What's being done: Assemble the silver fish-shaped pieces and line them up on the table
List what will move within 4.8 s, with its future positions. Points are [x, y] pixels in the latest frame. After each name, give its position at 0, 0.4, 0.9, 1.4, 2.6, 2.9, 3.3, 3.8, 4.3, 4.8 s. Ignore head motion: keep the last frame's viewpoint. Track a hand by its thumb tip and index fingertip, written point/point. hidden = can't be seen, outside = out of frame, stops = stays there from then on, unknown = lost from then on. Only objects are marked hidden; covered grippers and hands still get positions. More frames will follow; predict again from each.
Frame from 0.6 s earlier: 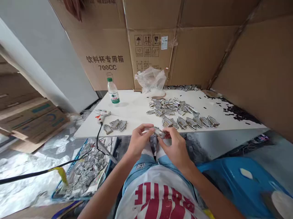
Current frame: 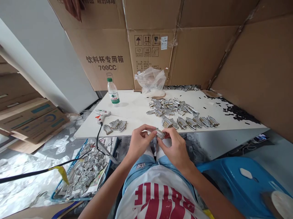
stack of silver fish-shaped pieces: [160, 133] [160, 134] [160, 133] [160, 136] [162, 135] [158, 136] [166, 126] [211, 122] [208, 124] [211, 123]
left hand: [158, 131]/[156, 130] [158, 131]/[156, 130] [158, 131]/[155, 131] [159, 132]/[154, 132] [154, 125]/[151, 134] [157, 131]/[154, 135] [158, 128]/[155, 136] [151, 122]/[153, 132] [151, 122]/[153, 132] [149, 125]/[152, 131]
right hand: [160, 137]/[161, 133] [161, 137]/[161, 134] [161, 137]/[161, 134] [161, 138]/[159, 136] [162, 138]/[161, 136] [158, 142]/[157, 138] [171, 133]/[170, 130] [203, 122]/[206, 123] [200, 124]/[202, 124] [203, 123]/[204, 122]

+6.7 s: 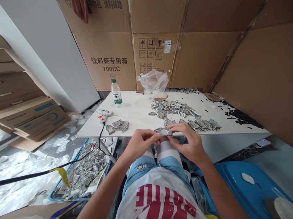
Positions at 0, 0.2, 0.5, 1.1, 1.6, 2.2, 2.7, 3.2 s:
stack of silver fish-shaped pieces: [164, 132] [163, 133] [162, 134] [162, 135] [160, 135] [191, 119] [216, 122] [215, 125]
left hand: [162, 134]/[163, 141] [163, 135]/[161, 143] [164, 136]/[160, 144] [163, 135]/[157, 143] [164, 136]/[159, 139] [161, 131]/[156, 142] [164, 133]/[160, 146] [164, 134]/[160, 146]
right hand: [171, 136]/[170, 132] [169, 138]/[169, 133] [168, 139]/[169, 136] [167, 140]/[169, 139] [166, 141]/[166, 140] [190, 127]/[190, 124] [214, 125]/[215, 125] [211, 126]/[211, 126]

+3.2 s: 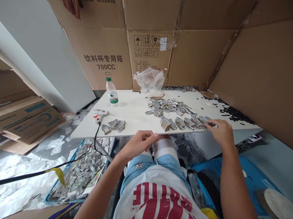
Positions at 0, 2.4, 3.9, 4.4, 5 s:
stack of silver fish-shaped pieces: hidden hidden [157, 146] [170, 138] [163, 137]
left hand: [160, 134]/[156, 146] [151, 137]/[146, 127] [143, 128]/[141, 135] [161, 135]/[156, 136] [160, 140]/[161, 139]

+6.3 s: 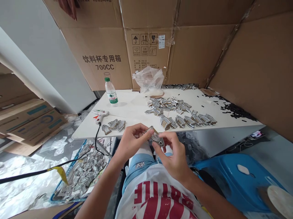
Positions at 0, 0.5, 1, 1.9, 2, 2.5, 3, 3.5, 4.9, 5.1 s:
stack of silver fish-shaped pieces: [156, 137] [156, 134] [180, 122] [176, 123] [177, 123] [176, 122] [180, 120] hidden hidden hidden
silver fish-shaped piece: hidden hidden hidden hidden hidden hidden hidden [163, 122] [155, 127] [155, 127]
left hand: [156, 131]/[152, 135] [154, 127]/[149, 134] [151, 125]/[146, 133] [152, 125]/[146, 133] [152, 125]/[146, 133] [152, 126]/[147, 134] [151, 125]/[146, 133] [148, 134]/[149, 130] [147, 126]/[147, 128] [147, 126]/[146, 129]
right hand: [155, 144]/[158, 138] [160, 140]/[158, 138] [178, 122]/[178, 122] [175, 124]/[174, 123] [175, 123]/[175, 123] [175, 123]/[174, 122] [177, 120]/[177, 120] [165, 127]/[164, 126] unknown

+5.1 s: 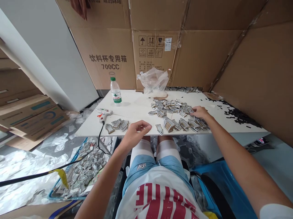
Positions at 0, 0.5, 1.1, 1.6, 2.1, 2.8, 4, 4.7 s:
stack of silver fish-shaped pieces: [190, 111] [187, 112] [167, 140] [167, 140] [167, 139] [167, 141] [165, 136] [165, 139]
left hand: [153, 127]/[151, 130] [155, 128]/[151, 133] [164, 141]/[160, 145] [163, 141]/[160, 145] [162, 140]/[154, 145] [155, 127]/[156, 137] [163, 136]/[151, 142] [161, 134]/[150, 140]
right hand: [190, 114]/[192, 114] [187, 115]/[188, 110] [168, 138]/[166, 136] [167, 137]/[164, 136] [167, 135]/[165, 135] [169, 133]/[168, 135] [167, 143]/[163, 139] [167, 146]/[163, 143]

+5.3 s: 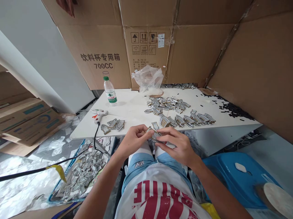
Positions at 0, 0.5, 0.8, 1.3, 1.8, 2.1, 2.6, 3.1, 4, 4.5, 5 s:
stack of silver fish-shaped pieces: [157, 136] [222, 112] [223, 122] [215, 119] stops
stack of silver fish-shaped pieces: [193, 113] [193, 113] [193, 113] [193, 113] [193, 106] [192, 101] [168, 134] [160, 136] [156, 141] [149, 139] [151, 136]
left hand: [156, 131]/[147, 138] [140, 120]/[137, 130] [142, 126]/[139, 132] [149, 127]/[151, 129] [150, 129]/[147, 132] [149, 129]/[145, 130] [159, 136]/[153, 140] [160, 136]/[157, 139] [160, 141]/[151, 140] [156, 143]/[148, 141] [152, 132]/[149, 131]
right hand: [159, 143]/[156, 142] [218, 115]/[221, 114] [219, 121]/[221, 124] [215, 110]/[214, 110] unknown

